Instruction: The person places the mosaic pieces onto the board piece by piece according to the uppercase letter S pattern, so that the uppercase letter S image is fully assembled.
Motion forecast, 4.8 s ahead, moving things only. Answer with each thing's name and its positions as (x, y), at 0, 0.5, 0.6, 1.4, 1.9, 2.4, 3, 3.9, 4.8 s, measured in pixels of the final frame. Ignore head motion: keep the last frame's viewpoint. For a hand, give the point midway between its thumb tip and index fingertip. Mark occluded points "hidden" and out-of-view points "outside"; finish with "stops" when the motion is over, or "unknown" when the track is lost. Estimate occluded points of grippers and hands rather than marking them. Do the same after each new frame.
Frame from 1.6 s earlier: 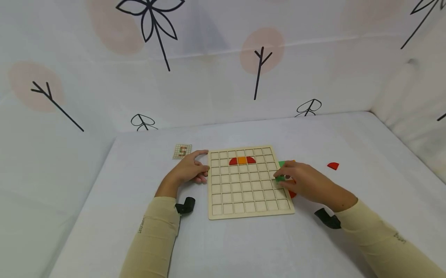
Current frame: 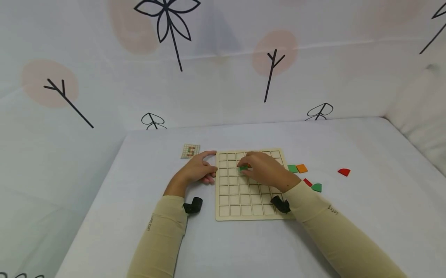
right hand: (245, 172) (248, 174) (249, 174) (249, 173) (248, 173) (247, 173) (247, 173) (270, 163) (320, 189)

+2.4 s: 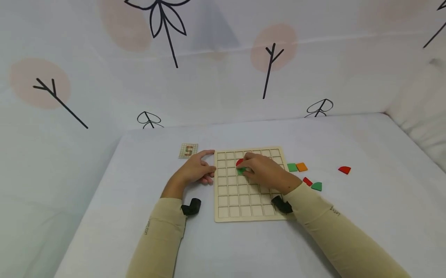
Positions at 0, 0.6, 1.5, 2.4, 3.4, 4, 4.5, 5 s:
green quarter-circle tile: (317, 186) (317, 186) hidden (318, 184) (318, 183) (300, 179) (270, 168) (244, 160)
right hand: (246, 172) (246, 172) (270, 162) (321, 188) (324, 189) (307, 183) (276, 170) (250, 160)

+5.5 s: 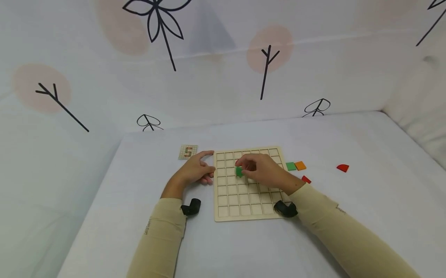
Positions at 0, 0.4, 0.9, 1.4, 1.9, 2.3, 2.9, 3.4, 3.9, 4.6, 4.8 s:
right hand: (245, 171) (247, 175) (246, 176) (246, 179) (246, 181) (247, 181) (250, 177) (278, 167) (297, 158) (303, 168) (303, 167)

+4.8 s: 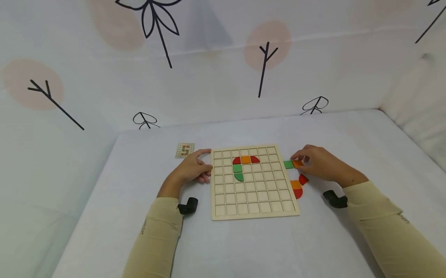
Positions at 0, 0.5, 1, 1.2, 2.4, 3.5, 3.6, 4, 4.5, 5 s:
orange square tile: (298, 164) (298, 164) (297, 162) (293, 159) (250, 151) (249, 176) stops
right hand: (301, 166) (301, 166) (301, 165) (299, 162) (254, 154) (251, 178) (252, 178) (252, 178) (252, 178) (259, 172)

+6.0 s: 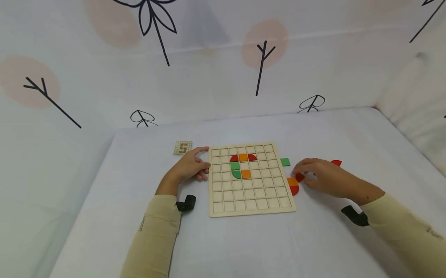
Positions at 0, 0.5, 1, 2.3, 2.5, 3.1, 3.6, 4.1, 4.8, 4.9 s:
red quarter-circle tile: (300, 177) (300, 176) (301, 175) (290, 169) (282, 165) (256, 155) (256, 165) (255, 170) stops
right hand: (304, 181) (304, 182) (306, 181) (296, 172) (289, 168) (262, 157) (262, 165) (261, 170) stops

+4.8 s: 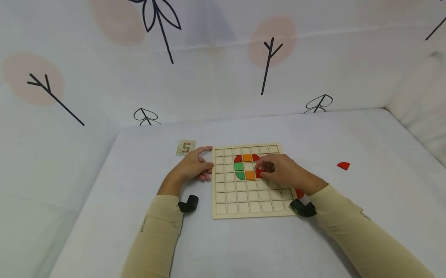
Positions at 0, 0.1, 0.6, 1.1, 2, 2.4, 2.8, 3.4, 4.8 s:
right hand: (265, 174) (265, 174) (263, 176) (264, 176) (264, 176) (264, 175) (263, 175) (279, 154) (294, 167)

